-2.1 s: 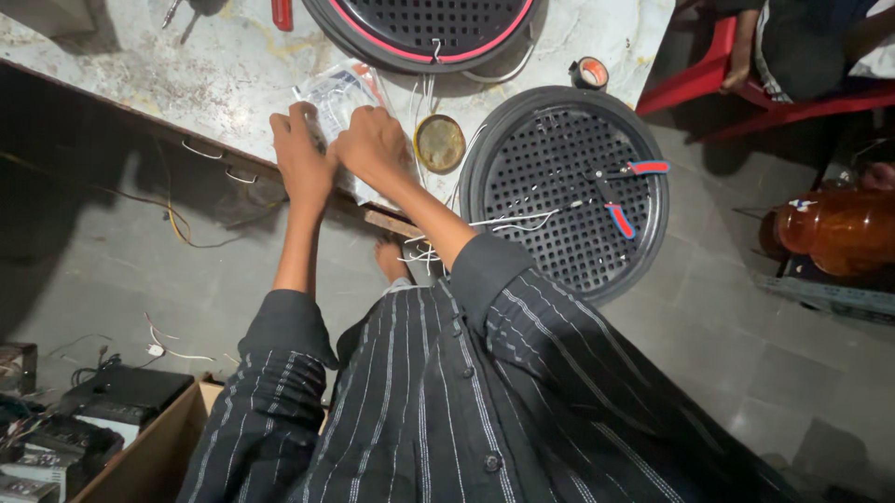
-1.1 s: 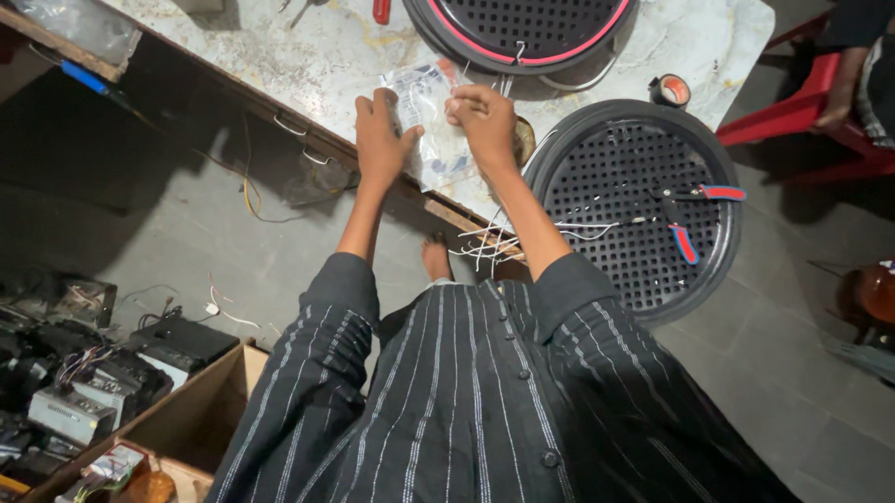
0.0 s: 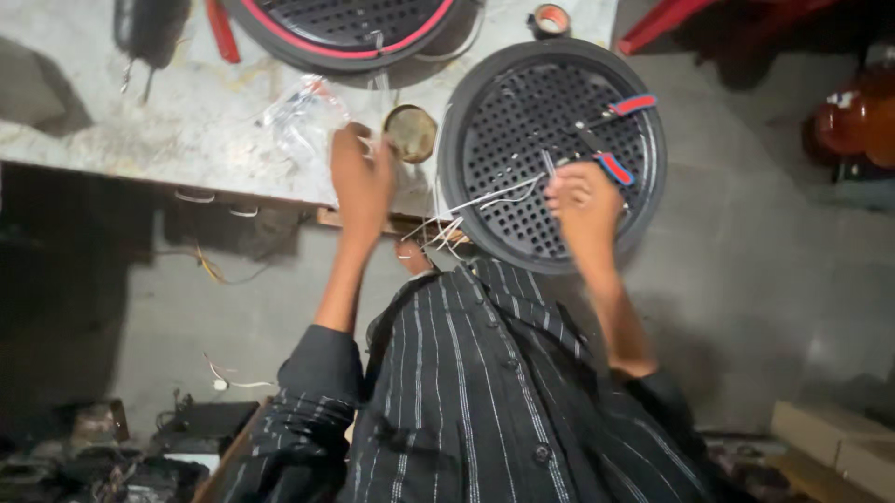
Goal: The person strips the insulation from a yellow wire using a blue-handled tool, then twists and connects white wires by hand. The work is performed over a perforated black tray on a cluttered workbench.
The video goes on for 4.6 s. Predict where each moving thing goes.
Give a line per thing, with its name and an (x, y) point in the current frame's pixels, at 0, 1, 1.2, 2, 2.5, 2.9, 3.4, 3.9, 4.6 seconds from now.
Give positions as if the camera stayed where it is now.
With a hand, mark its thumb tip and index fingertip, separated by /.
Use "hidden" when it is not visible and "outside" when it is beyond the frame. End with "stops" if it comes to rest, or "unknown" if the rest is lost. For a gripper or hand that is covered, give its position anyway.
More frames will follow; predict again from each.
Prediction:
round black perforated tray: (551, 156) (527, 154) (526, 157) (523, 161) (515, 165) (514, 166) (513, 165) (517, 163) (535, 166)
left hand: (384, 142)/(366, 135) (416, 120)/(467, 125) (438, 133)/(476, 132) (440, 139)/(481, 142) (422, 153)/(466, 150) (415, 158)/(460, 154) (418, 157)/(460, 155) (421, 153)/(463, 147) (472, 150)/(466, 119)
right hand: (550, 182)/(552, 169) (571, 183)/(567, 178) (568, 183)/(562, 178) (560, 185)/(558, 182) (570, 182)/(564, 181) (564, 182)/(560, 179) (559, 179)/(558, 179) (553, 167)/(562, 158) (560, 187)/(551, 171)

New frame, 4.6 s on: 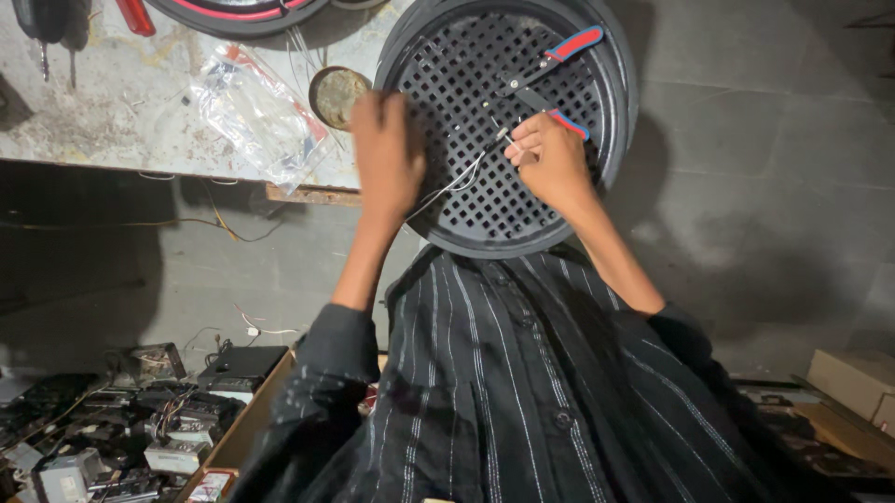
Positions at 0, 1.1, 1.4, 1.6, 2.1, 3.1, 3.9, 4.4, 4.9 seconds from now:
pair of white wires: (446, 190) (453, 194) (452, 192) (452, 194) (451, 196) (453, 196) hidden hidden (395, 211)
white cable tie: (508, 138) (507, 137) (508, 137) (509, 137) (508, 135) (503, 131) (501, 127) (505, 130) (478, 114)
left hand: (419, 129)/(404, 98) (496, 126)/(497, 122) (496, 129)/(500, 124) (497, 131)/(500, 127) (498, 131)/(501, 127) (498, 130)/(502, 119) (501, 132)/(494, 122) (494, 136)/(486, 118) (467, 138)/(458, 131)
right hand: (530, 153)/(519, 135) (518, 144)/(513, 137) (515, 138)/(522, 131) (517, 138)/(519, 132) (515, 141)/(523, 133) (510, 136)/(513, 129) (509, 127)/(509, 120) (520, 131)/(521, 127) (492, 104)/(487, 97)

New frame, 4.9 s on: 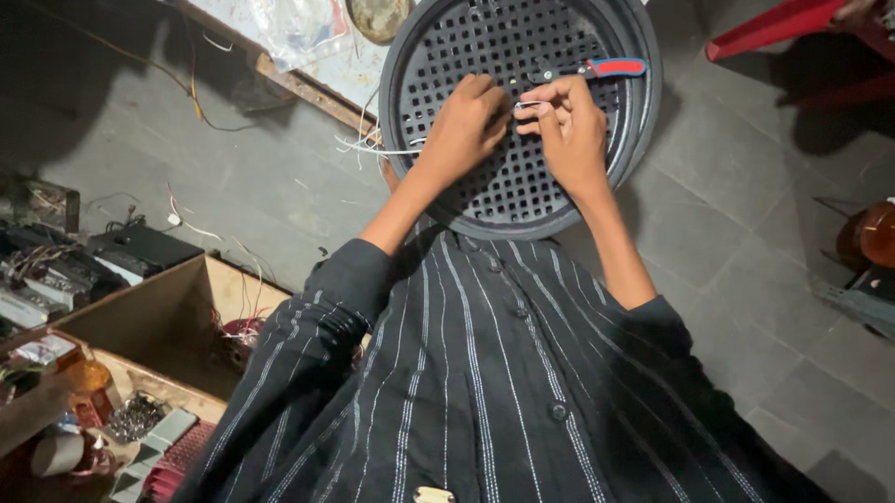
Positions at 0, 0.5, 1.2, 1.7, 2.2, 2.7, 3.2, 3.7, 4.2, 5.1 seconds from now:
wire cutter with red and blue handles: (590, 73) (590, 73) (590, 73) (590, 73) (590, 73) (590, 73) (590, 73) (590, 73) (562, 97) (543, 140)
pair of white wires: (403, 149) (401, 142) (393, 147) (388, 148) (375, 145) (370, 149) (363, 155) (369, 171) (351, 190) (396, 188)
white cable tie: (526, 105) (521, 107) (515, 105) (515, 106) (513, 101) (514, 89) (503, 84) (508, 85) (515, 112) (510, 80)
left hand: (504, 121)/(500, 109) (505, 120)/(500, 109) (508, 120)/(502, 105) (505, 120)/(502, 105) (503, 119)/(498, 108) (500, 119)/(497, 105) (500, 119)/(491, 108) (502, 119)/(498, 109) (496, 128)/(491, 100) (516, 95)/(508, 90)
right hand: (543, 103)/(541, 94) (529, 114)/(525, 95) (517, 87)/(528, 88) (517, 81)/(527, 82) (525, 90)/(525, 94) (524, 59)/(528, 66) (515, 68)/(519, 77) (523, 68)/(532, 66) (556, 123)/(571, 60) (545, 156)/(545, 106)

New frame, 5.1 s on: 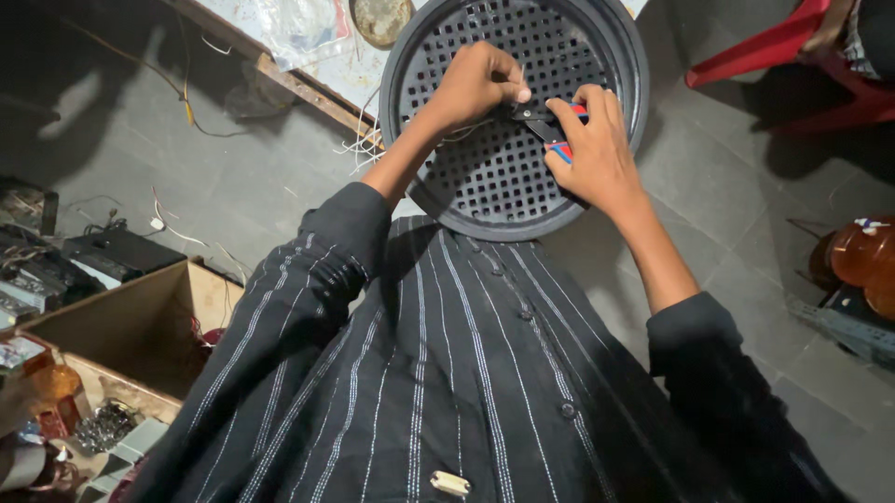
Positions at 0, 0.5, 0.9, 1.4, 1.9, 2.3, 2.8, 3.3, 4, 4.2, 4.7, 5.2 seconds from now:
wire cutter with red and blue handles: (555, 127) (544, 121) (557, 97) (581, 102) stops
pair of white wires: (454, 136) (454, 136) (454, 136) (406, 131) (433, 129) (414, 130) (392, 140) (378, 147) (357, 150) (382, 141) (428, 138) (420, 139)
white cable tie: (520, 78) (509, 72) (494, 116) hidden hidden hidden hidden hidden hidden hidden hidden hidden
left hand: (523, 95)/(516, 90) (512, 87)/(507, 83) (370, 57)/(324, 19) (427, 149)/(404, 115) (438, 136)/(433, 122) (418, 140)/(408, 128) (353, 134)/(336, 126) (366, 199)/(370, 206) (264, 183)/(267, 186) (344, 142)/(333, 124) (418, 150)/(415, 137) (422, 146)/(415, 136)
right hand: (551, 151)/(553, 103) (539, 141)/(540, 103) (542, 120)/(568, 72) (454, 133)/(457, 123) (469, 135)/(473, 123) (451, 130)/(454, 121) (441, 133)/(443, 125) (432, 134)/(433, 128) (432, 139)/(433, 133) (431, 136)/(433, 128) (460, 113)/(457, 108) (441, 137)/(442, 128)

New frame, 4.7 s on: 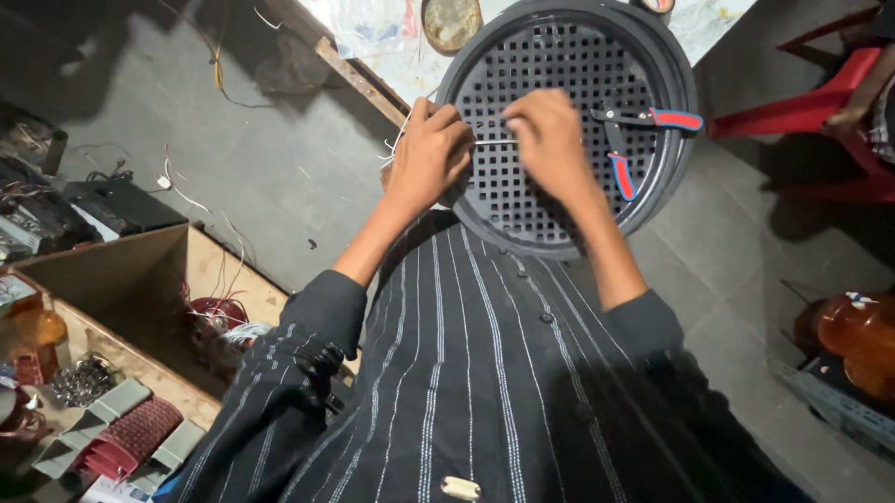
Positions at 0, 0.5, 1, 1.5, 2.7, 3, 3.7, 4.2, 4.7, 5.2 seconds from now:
clear plastic bag of cable ties: (372, 21) (372, 21) (372, 21) (372, 21) outside outside outside (463, 21) stops
pair of white wires: (487, 142) (477, 143) (454, 142) (464, 137) (480, 146) (557, 173) stops
white cable tie: hidden hidden hidden hidden hidden hidden (483, 64) (564, 211) (567, 198) (559, 193)
left hand: (468, 151)/(468, 137) (472, 148)/(468, 137) (466, 143)/(445, 111) (467, 146)/(461, 129) (463, 149)/(458, 134) (418, 102)/(409, 86) (426, 80)/(417, 36) (528, 161)/(509, 152) (534, 153)/(525, 136) (534, 152)/(526, 138)
right hand: (517, 121)/(515, 116) (494, 142)/(497, 134) (481, 139)/(485, 135) (480, 138)/(485, 132) outside outside (486, 67)/(492, 55) (580, 239)/(579, 229) (579, 222)/(576, 214) (570, 216)/(570, 213)

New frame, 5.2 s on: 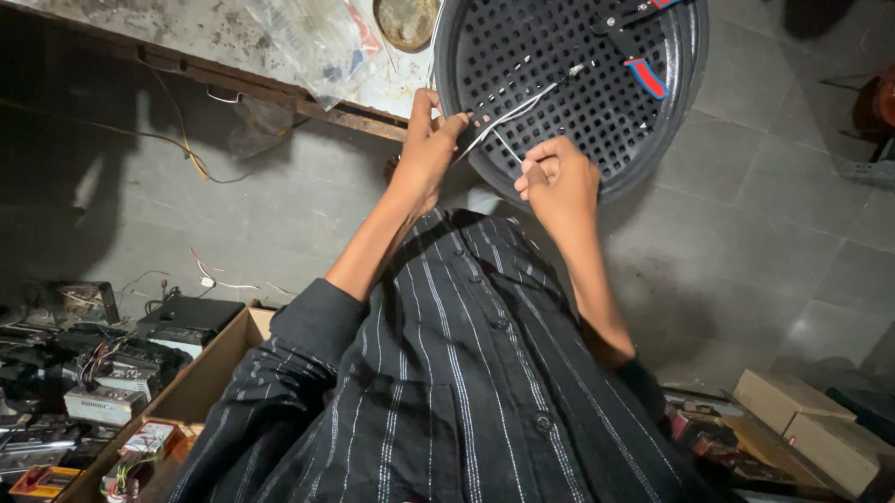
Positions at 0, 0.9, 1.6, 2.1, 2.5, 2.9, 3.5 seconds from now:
pair of white wires: (496, 123) (502, 123) (497, 128) (541, 96) (547, 93) (488, 140) (482, 135)
white cable tie: (508, 147) (499, 127) (512, 116) (510, 113) (512, 113) (509, 114) (501, 110)
left hand: (464, 119)/(449, 110) (475, 99)/(478, 87) (502, 115)/(500, 105) (501, 114)/(501, 103) (502, 114)/(501, 106) (501, 115)/(503, 107) (495, 114)/(496, 104)
right hand: (530, 164)/(529, 160) (511, 137)/(506, 130) (515, 124)/(521, 112) (514, 124)/(520, 112) (514, 123)/(519, 111) (513, 122)/(515, 113) (508, 118)/(513, 114)

